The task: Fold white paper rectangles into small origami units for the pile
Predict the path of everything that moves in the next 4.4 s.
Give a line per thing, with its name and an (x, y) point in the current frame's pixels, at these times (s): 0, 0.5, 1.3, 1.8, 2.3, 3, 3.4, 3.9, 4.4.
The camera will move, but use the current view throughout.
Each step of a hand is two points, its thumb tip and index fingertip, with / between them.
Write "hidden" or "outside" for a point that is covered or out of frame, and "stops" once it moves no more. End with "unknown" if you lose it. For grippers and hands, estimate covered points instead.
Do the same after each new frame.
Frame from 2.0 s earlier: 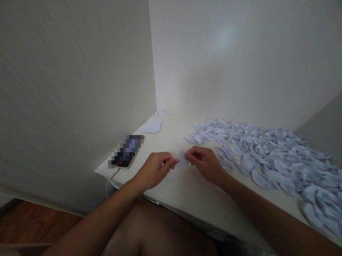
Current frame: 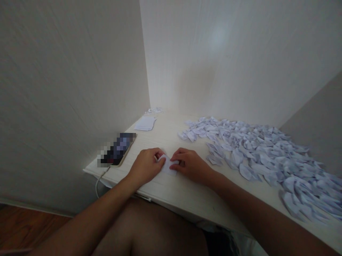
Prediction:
left hand: (165, 158)/(165, 159) (166, 166)/(172, 164) (164, 167)/(169, 168) (164, 167)/(169, 168) (164, 167)/(168, 168) (157, 173)/(165, 167) (161, 174)/(167, 171) stops
right hand: (171, 167)/(170, 163) (171, 167)/(169, 166) (170, 168)/(169, 166) (171, 167)/(167, 165) (171, 167)/(167, 165) (171, 166)/(167, 165) (169, 169)/(175, 162) (168, 167)/(174, 166) (170, 160)/(176, 159)

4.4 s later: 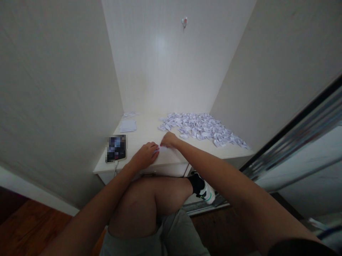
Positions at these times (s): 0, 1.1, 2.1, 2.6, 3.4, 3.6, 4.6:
left hand: (158, 152)/(160, 150) (158, 151)/(161, 148) (159, 152)/(163, 148) (158, 152)/(162, 147) (160, 155)/(162, 147) (159, 155)/(162, 146) (162, 146)/(163, 144)
right hand: (160, 144)/(163, 143) (164, 144)/(161, 143) (163, 149)/(162, 150) (163, 148)/(161, 150) (163, 149)/(161, 150) (163, 151)/(159, 147) (168, 153)/(168, 144)

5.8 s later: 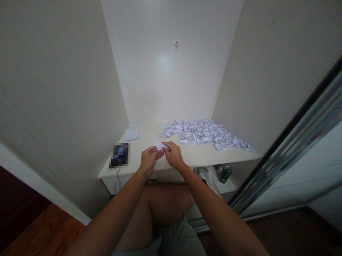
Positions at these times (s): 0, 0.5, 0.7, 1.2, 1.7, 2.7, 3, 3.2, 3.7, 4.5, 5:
small folded white paper: (161, 146) (161, 148) (160, 147) (160, 150) (162, 151) (163, 150) (163, 153) (163, 153) (162, 148) stops
right hand: (163, 148)/(160, 143) (163, 148)/(161, 145) (163, 148)/(162, 146) (166, 152)/(161, 149) (165, 152)/(162, 153) (163, 150)/(162, 152) (164, 152)/(163, 155) (163, 152)/(164, 155) (167, 145)/(167, 146) (169, 145)/(169, 145) (170, 147)/(169, 144)

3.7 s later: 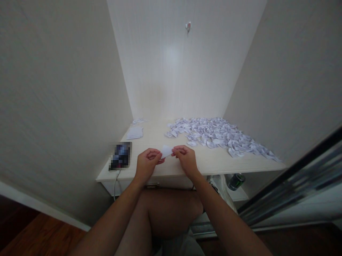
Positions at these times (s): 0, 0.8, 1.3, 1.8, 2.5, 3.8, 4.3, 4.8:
left hand: (165, 153)/(160, 153) (163, 158)/(166, 155) (164, 156)/(165, 155) (161, 157)/(163, 156) (165, 157)/(165, 157) (169, 157)/(169, 156) (169, 154)/(163, 150) (169, 153)/(166, 153)
right hand: (172, 149)/(173, 149) (176, 149)/(175, 148) (177, 151)/(175, 147) (176, 156)/(174, 156) (176, 155)/(174, 156) (174, 155)/(173, 156) (172, 154)/(174, 151) (171, 153)/(172, 154)

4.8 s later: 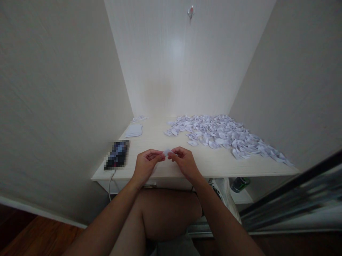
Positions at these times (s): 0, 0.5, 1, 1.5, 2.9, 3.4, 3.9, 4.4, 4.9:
left hand: (165, 154)/(162, 153) (161, 151)/(160, 152) (163, 153)/(162, 156) (163, 153)/(162, 157) (160, 155)/(163, 156) (159, 149)/(162, 150) (159, 146)/(163, 148) (162, 149)/(166, 148) (161, 149)/(159, 151)
right hand: (168, 153)/(170, 155) (167, 156)/(166, 155) (168, 155)/(167, 156) (169, 156)/(168, 155) (173, 157)/(173, 149) (173, 153)/(173, 147) (174, 150)/(175, 145) (170, 151)/(171, 145) (168, 151)/(165, 151)

